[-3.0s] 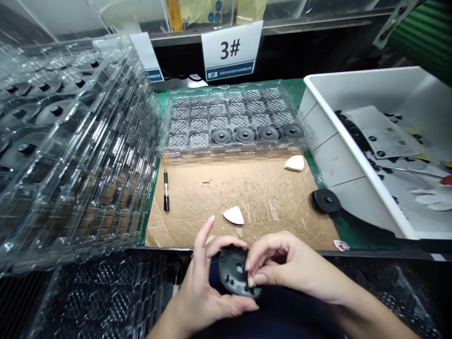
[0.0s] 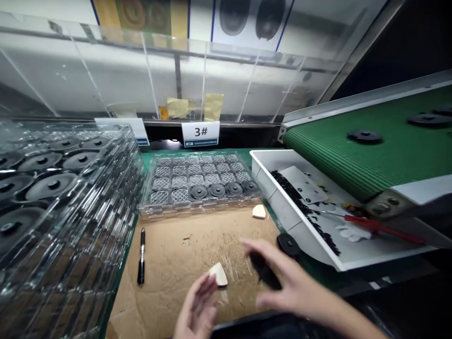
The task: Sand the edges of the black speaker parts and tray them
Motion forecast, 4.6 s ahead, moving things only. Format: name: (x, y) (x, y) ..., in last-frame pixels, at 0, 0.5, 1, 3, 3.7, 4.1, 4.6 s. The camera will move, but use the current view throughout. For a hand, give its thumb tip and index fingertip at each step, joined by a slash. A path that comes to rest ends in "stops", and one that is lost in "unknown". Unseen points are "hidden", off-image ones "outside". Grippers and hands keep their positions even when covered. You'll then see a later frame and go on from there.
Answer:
black oval speaker part: (266, 269) outside (158, 316) (261, 311) (235, 285) (226, 312) (235, 321)
white wedge sanding sponge: (219, 275) (219, 275) (214, 286) (262, 262) (255, 268) (218, 279) hidden
left hand: (208, 306)/(205, 280) outside/(202, 305) (146, 336)/(154, 291) (254, 326)/(245, 282) (221, 288)/(221, 265) (229, 304)/(225, 285) (225, 320)/(233, 288)
right hand: (251, 289)/(241, 241) outside/(198, 308) (214, 286)/(210, 279) (265, 265)/(253, 243) (254, 271)/(244, 259) (234, 292)/(216, 280) (237, 297)/(218, 309)

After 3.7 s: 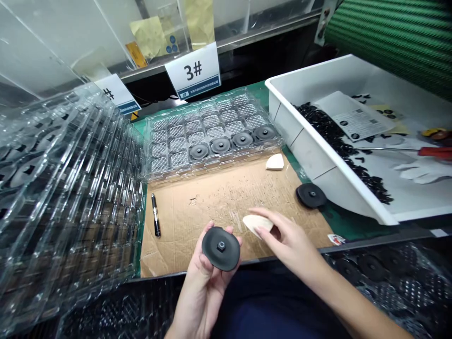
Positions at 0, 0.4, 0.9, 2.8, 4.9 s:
black oval speaker part: (221, 248) (206, 274) (210, 286) (199, 278) (198, 281)
white wedge sanding sponge: (257, 224) (192, 248) hidden (227, 235) (235, 229)
left hand: (205, 251)/(214, 226) (210, 267)/(213, 246) (195, 289)/(217, 252) (176, 294)/(197, 246) (176, 282)/(203, 252)
right hand: (255, 228)/(245, 217) (209, 262)/(190, 250) (210, 268)/(193, 275) (228, 235)/(218, 231) (234, 238)/(221, 228)

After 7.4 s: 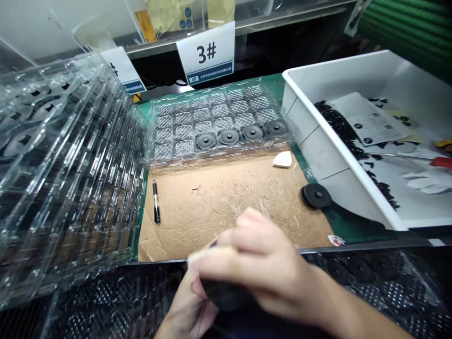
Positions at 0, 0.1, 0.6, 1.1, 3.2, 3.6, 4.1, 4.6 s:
black oval speaker part: (225, 284) (219, 270) (225, 265) (230, 260) (230, 294) (215, 252) (217, 261) (205, 264)
white wedge sanding sponge: hidden (235, 214) (269, 221) hidden (205, 258) (241, 212) stops
left hand: (209, 271)/(224, 236) (196, 271)/(217, 234) (204, 267)/(228, 234) (219, 254)/(226, 225) (213, 258)/(227, 237) (186, 253)/(211, 224) (221, 277)/(164, 240) (207, 283)/(176, 229)
right hand: (226, 257)/(205, 254) (242, 221)/(227, 217) (266, 226)/(251, 214) (245, 239)/(221, 238) (233, 263)/(207, 261) (251, 213)/(241, 203) (256, 221)/(246, 218) (197, 278)/(193, 267)

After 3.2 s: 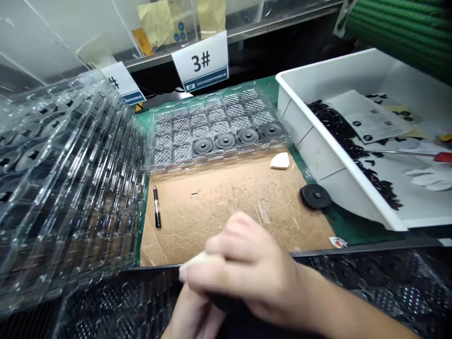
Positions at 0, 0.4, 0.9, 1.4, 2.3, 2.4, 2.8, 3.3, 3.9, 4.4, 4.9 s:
black oval speaker part: (227, 298) (211, 256) (212, 264) (200, 268) (182, 151) stops
black oval speaker part: hidden hidden hidden hidden outside outside outside outside (297, 164) (271, 258) (191, 215)
white wedge sanding sponge: (198, 262) (240, 215) stops
left hand: (207, 261)/(221, 240) (180, 257)/(206, 228) (215, 281)/(159, 245) (203, 286)/(173, 234) (177, 141)/(173, 133) (172, 150)/(170, 139) (202, 216)/(207, 206) (202, 216)/(206, 209) (204, 216)/(208, 210) (260, 265)/(272, 244) (175, 220)/(185, 205)
right hand: (218, 266)/(196, 265) (249, 216)/(239, 206) (253, 224)/(243, 222) (192, 281)/(188, 271) (261, 217)/(256, 221) (261, 217)/(254, 221) (257, 213)/(250, 220) (331, 75)/(339, 38) (276, 177)/(269, 151) (273, 235)/(244, 234) (247, 224)/(237, 210)

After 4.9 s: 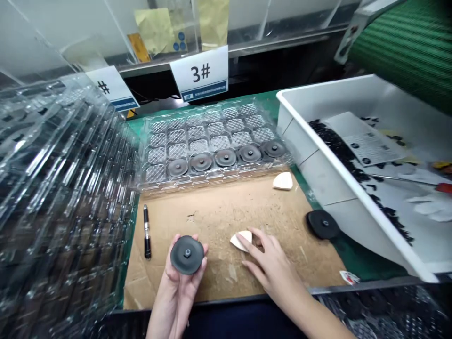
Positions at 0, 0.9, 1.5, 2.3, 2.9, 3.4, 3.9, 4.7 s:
black oval speaker part: (187, 254) (207, 288) (216, 317) outside (212, 332) (205, 326) (204, 338) outside
white wedge sanding sponge: (242, 240) (198, 319) outside (233, 308) (256, 275) (262, 316) outside (292, 320)
left hand: (167, 262)/(180, 237) (201, 304)/(201, 260) outside/(219, 293) outside/(230, 309) outside/(194, 282) outside/(189, 277) (202, 335)/(200, 282) outside/(223, 309)
right hand: (250, 256)/(238, 238) (208, 324)/(185, 324) outside (254, 330)/(226, 316) (258, 282)/(248, 268) (259, 315)/(243, 299) outside (291, 323)/(272, 295)

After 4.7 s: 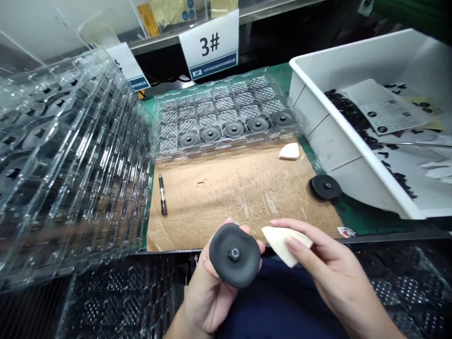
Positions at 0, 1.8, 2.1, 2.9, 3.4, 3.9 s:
black oval speaker part: (234, 255) (249, 271) (241, 261) hidden hidden (224, 242)
white wedge sanding sponge: (285, 243) hidden (265, 234) (222, 266) (238, 232) (222, 217)
left hand: (217, 252)/(228, 225) (235, 256)/(247, 241) (217, 261)/(239, 229) unknown
right hand: (284, 240)/(270, 227) (250, 249)/(225, 248) (268, 229)/(254, 223) (253, 277)/(223, 260) (252, 233)/(226, 232) (238, 225)/(217, 219)

